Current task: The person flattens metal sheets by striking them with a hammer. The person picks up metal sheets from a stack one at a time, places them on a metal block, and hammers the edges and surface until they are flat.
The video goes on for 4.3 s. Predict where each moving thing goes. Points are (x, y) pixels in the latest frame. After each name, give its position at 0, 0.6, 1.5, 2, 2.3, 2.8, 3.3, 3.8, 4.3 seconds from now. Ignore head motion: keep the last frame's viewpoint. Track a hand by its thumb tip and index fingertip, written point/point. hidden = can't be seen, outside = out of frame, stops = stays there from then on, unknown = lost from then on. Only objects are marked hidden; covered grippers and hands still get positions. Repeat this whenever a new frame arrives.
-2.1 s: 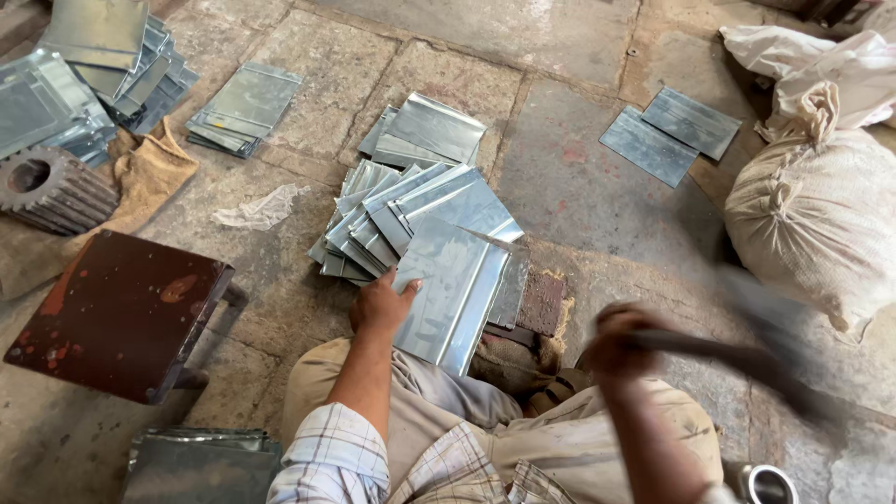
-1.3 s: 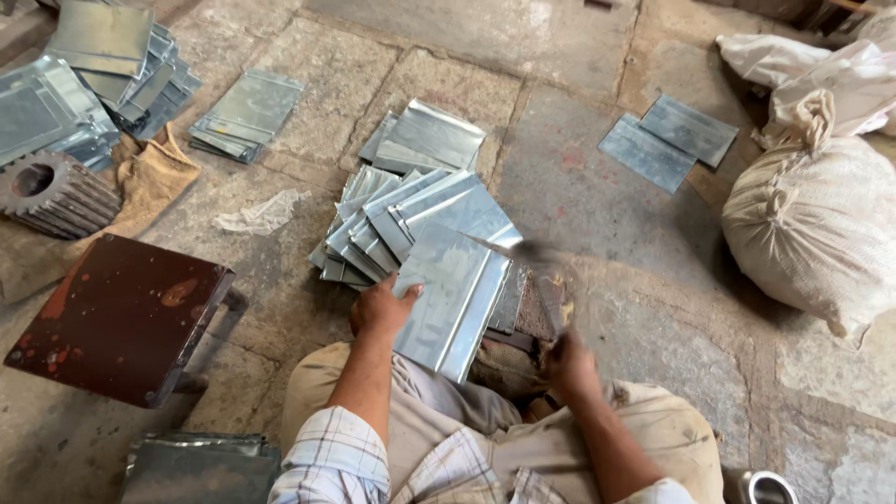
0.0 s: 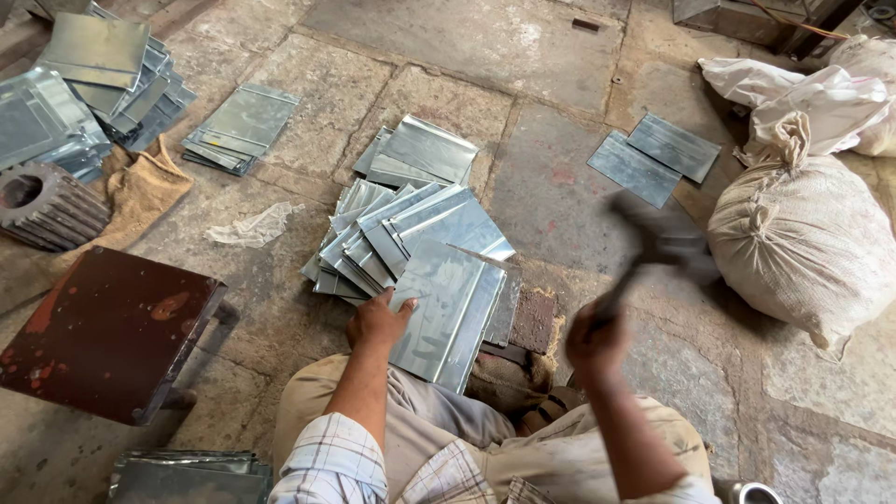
steel hammer: (644, 259) (771, 247) (569, 280) (668, 224) (533, 293) (659, 284) (683, 189) (559, 245) (524, 307)
right hand: (578, 311)/(581, 312) (658, 287)/(664, 277) (568, 308)/(561, 318) (629, 285)/(614, 276) (538, 331)/(537, 337) (615, 317)/(599, 326) (650, 269)/(634, 258) (571, 305)/(580, 295) (538, 337)/(545, 339)

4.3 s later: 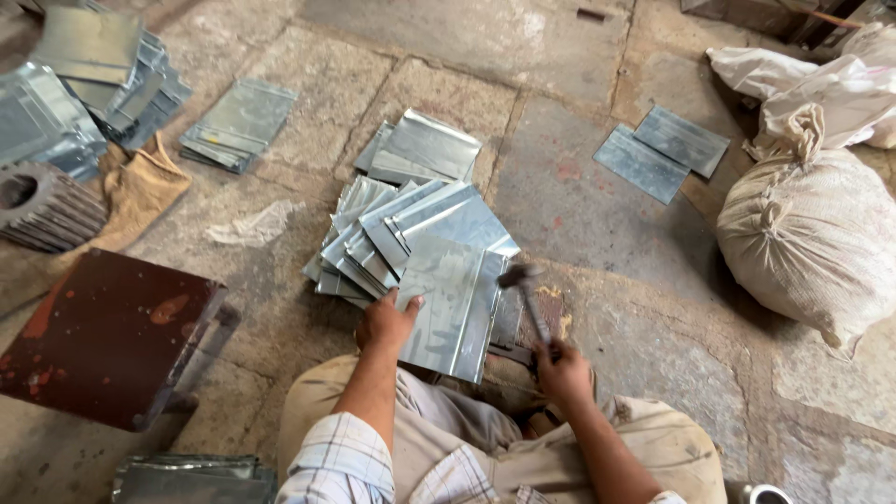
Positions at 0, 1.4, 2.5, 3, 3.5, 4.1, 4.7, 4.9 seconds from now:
steel hammer: (529, 304) (531, 299) (809, 305) (628, 213) (534, 296) (528, 312) (651, 321) (531, 305)
right hand: (544, 335)/(551, 336) (547, 345)/(546, 347) (699, 333)/(688, 308) (626, 290)/(623, 282) (546, 350)/(552, 350) (540, 353)/(541, 355) (600, 351)/(590, 343) (544, 352)/(552, 354)

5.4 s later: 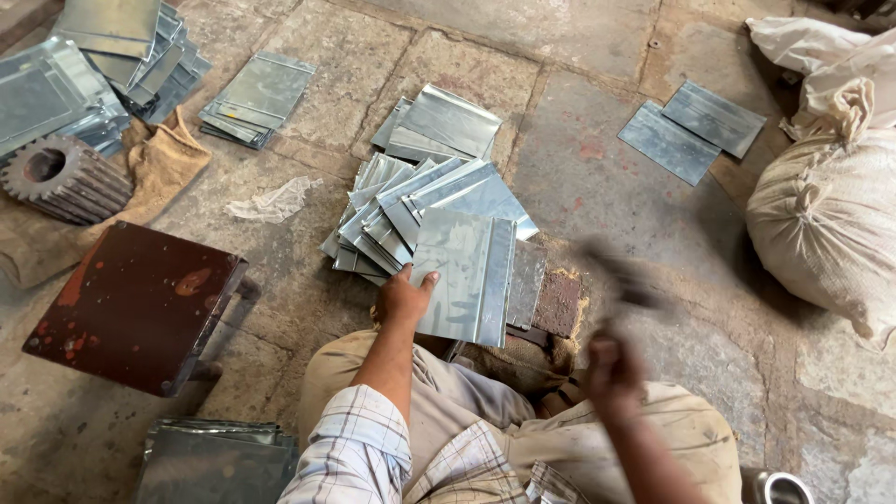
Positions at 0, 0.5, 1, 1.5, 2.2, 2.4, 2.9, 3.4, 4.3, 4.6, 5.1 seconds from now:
steel hammer: (616, 301) (773, 225) (609, 223) (535, 307) (535, 306) (599, 233) (538, 303) (679, 317) (539, 292) (745, 217) (556, 248)
ridged galvanized metal sheet: (462, 276) (461, 275) (457, 273) (457, 273) (457, 269) (456, 268) (456, 267) (458, 265) (449, 261) stops
right hand: (597, 336)/(590, 334) (689, 304)/(679, 290) (616, 290)/(618, 284) (554, 350)/(560, 345) (556, 350)/(562, 339) (609, 298)/(614, 285) (555, 352)/(555, 343) (635, 344)/(621, 340) (555, 346)/(567, 334) (669, 304)/(665, 299) (579, 311)/(585, 291)

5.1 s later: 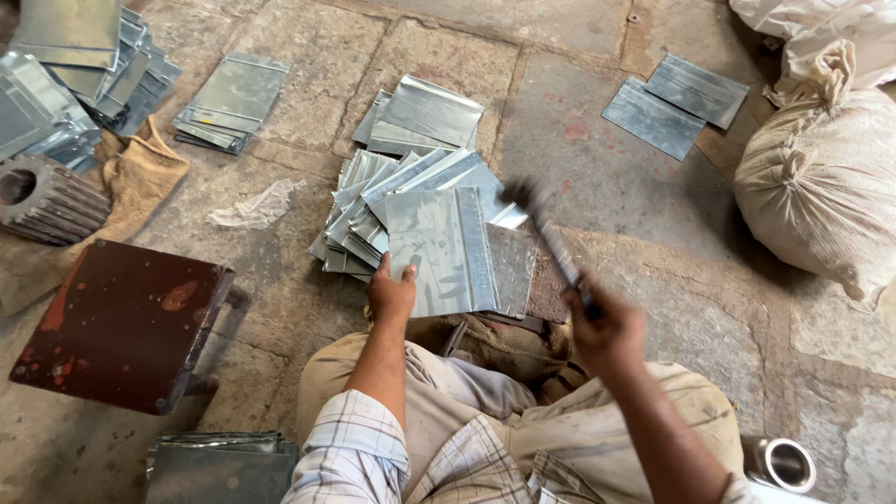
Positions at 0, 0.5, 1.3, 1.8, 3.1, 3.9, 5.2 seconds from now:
steel hammer: (546, 235) (524, 307) (544, 270) (538, 307) (526, 305) (571, 244) (527, 278)
ridged galvanized metal sheet: (441, 252) (442, 250) (438, 243) (434, 244) (426, 239) (458, 279) (451, 267)
left hand: (414, 266)/(387, 250) (415, 260)/(382, 244) (411, 258)/(378, 245) (408, 260)/(376, 249) (403, 258)/(374, 251) (427, 270)/(408, 260) (418, 266)/(397, 259)
right hand: (571, 297)/(576, 277) (542, 340)/(549, 334) (557, 326)/(563, 318) (549, 339)/(547, 335) (545, 347)/(555, 337) (570, 284)/(567, 289) (545, 314)/(556, 306)

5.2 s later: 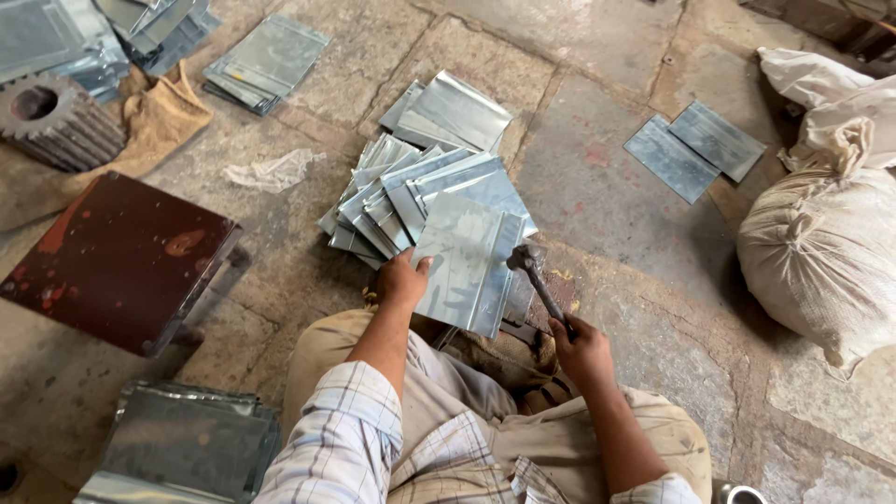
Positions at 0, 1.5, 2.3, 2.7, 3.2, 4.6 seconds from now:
steel hammer: (539, 284) (541, 304) (585, 285) (829, 356) (583, 274) (691, 293)
ridged galvanized metal sheet: (463, 263) (450, 226) (461, 273) (446, 246) (454, 241) (459, 243)
left hand: (432, 257)/(411, 247) (415, 227)/(409, 227) (433, 262)/(412, 264) (420, 239)/(395, 242) (436, 238)/(403, 240) (442, 240)/(407, 239)
right hand: (552, 322)/(563, 316) (538, 344)/(545, 342) (569, 334)/(568, 343) (720, 355)/(732, 334) (572, 320)/(572, 318) (612, 306)/(626, 318)

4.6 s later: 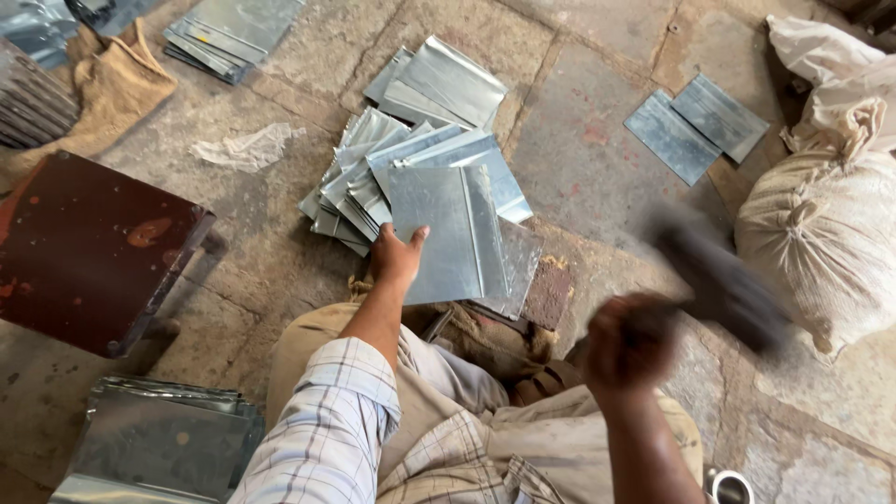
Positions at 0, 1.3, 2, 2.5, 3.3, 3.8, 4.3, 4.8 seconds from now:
steel hammer: (693, 301) (800, 322) (831, 372) (531, 271) (827, 374) (556, 259) (514, 300) (778, 440)
ridged galvanized metal sheet: (447, 234) (454, 246) (456, 247) (459, 247) (465, 253) (466, 255) (467, 256) (468, 263)
left hand: (428, 231)/(391, 229) (435, 238)/(397, 235) (437, 237)/(399, 232) (440, 239)/(401, 230) (446, 243)/(409, 233) (447, 245)/(408, 231) (449, 248)/(411, 229) (453, 251)/(411, 227)
right hand: (609, 311)/(624, 324) (671, 316)/(686, 309) (677, 329)/(670, 328) (546, 327)/(551, 310) (685, 338)/(693, 335) (565, 319)/(566, 311) (537, 338)/(540, 342) (669, 341)/(686, 338)

